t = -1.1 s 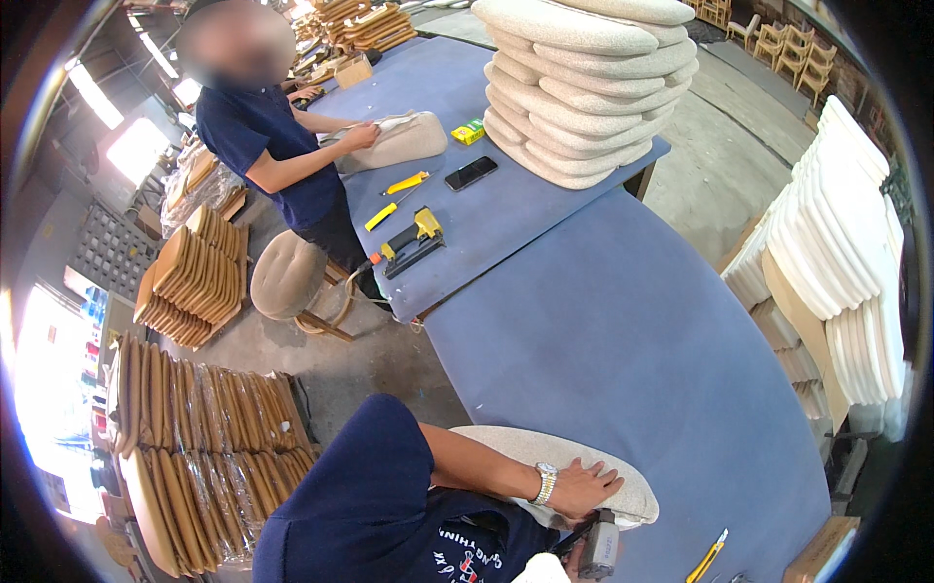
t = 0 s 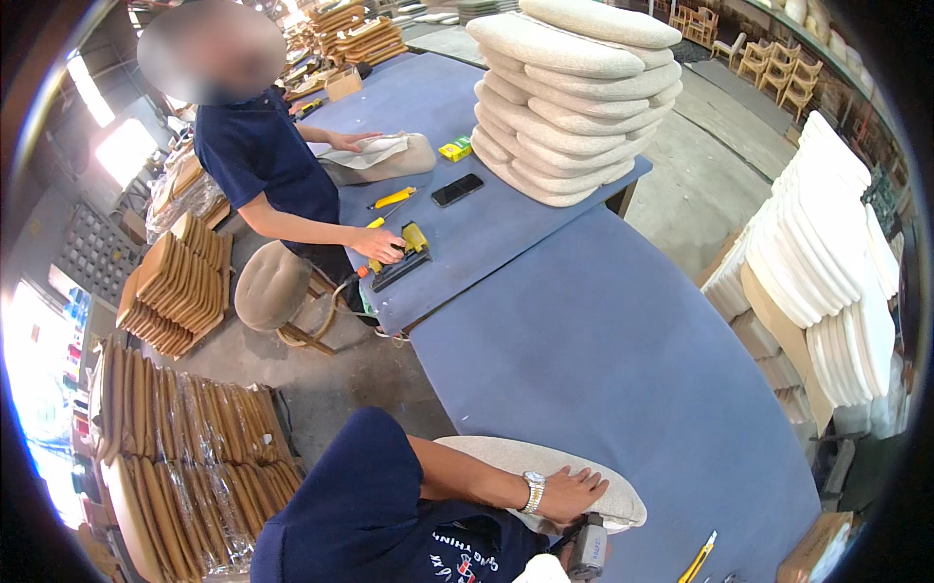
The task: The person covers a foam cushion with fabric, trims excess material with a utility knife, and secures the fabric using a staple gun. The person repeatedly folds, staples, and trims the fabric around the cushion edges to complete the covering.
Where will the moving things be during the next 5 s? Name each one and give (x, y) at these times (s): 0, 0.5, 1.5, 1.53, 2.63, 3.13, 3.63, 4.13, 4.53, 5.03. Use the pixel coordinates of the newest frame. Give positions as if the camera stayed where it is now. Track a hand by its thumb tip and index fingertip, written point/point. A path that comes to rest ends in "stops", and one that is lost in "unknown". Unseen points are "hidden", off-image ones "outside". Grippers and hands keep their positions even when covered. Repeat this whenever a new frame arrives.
beige fabric-covered cushion: (547, 469) (547, 469) (542, 480) (540, 480) (562, 488) (559, 489) (560, 488) (580, 495) (572, 495) (586, 497)
silver pneumatic staple gun: (588, 547) (589, 547) (584, 558) (582, 557) (564, 555) (567, 555) (569, 547) (618, 539) (619, 538) (610, 543)
left hand: (565, 519)/(605, 481) (566, 520)/(604, 481) (558, 530)/(600, 488) (557, 531)/(600, 489) (546, 508)/(596, 476) (551, 507)/(594, 480) (539, 506)/(586, 473) (597, 500)/(616, 479) (617, 487)/(629, 467) (590, 500)/(623, 464)
right hand: (568, 544)/(583, 533) (567, 545)/(581, 536) (564, 554)/(583, 546) (564, 554)/(582, 546) (547, 550)/(581, 534) (547, 550)/(583, 531) (548, 544)/(587, 528) (597, 539)/(632, 524) (601, 536)/(625, 521) (593, 540)/(624, 524)

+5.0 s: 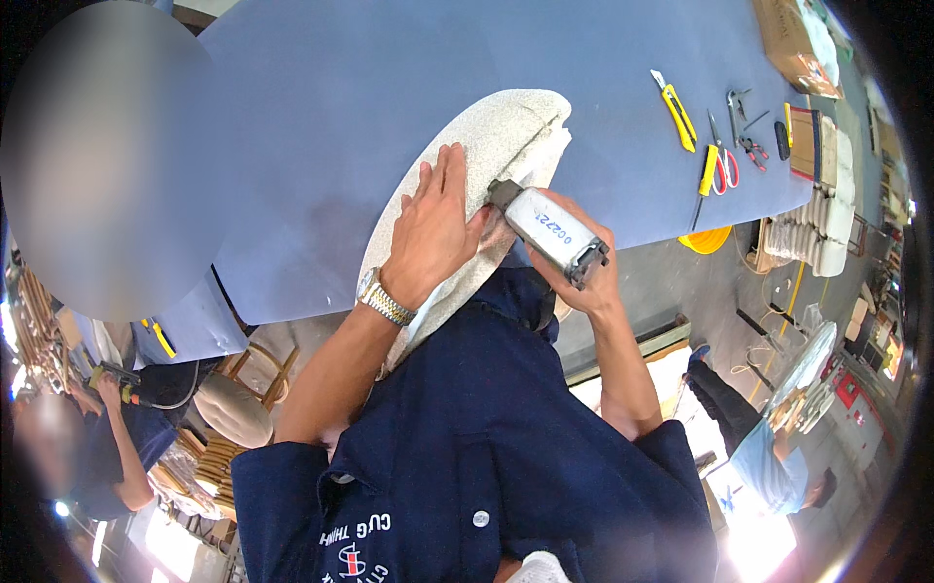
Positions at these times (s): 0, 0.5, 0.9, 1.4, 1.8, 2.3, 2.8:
silver pneumatic staple gun: (549, 230) (542, 235) (539, 254) (535, 261) (538, 254) (526, 247) (521, 269)
left hand: (476, 214)/(450, 148) (481, 218)/(459, 147) (478, 230)/(459, 151) (474, 224)/(459, 147) (495, 238)/(480, 143) (475, 242)/(450, 171) (461, 252)/(432, 180)
right hand: (529, 249)/(533, 198) (527, 254)/(524, 196) (526, 269)/(523, 212) (520, 275)/(517, 221) (520, 274)/(516, 216) (513, 270)/(511, 213) (506, 286)/(506, 225)

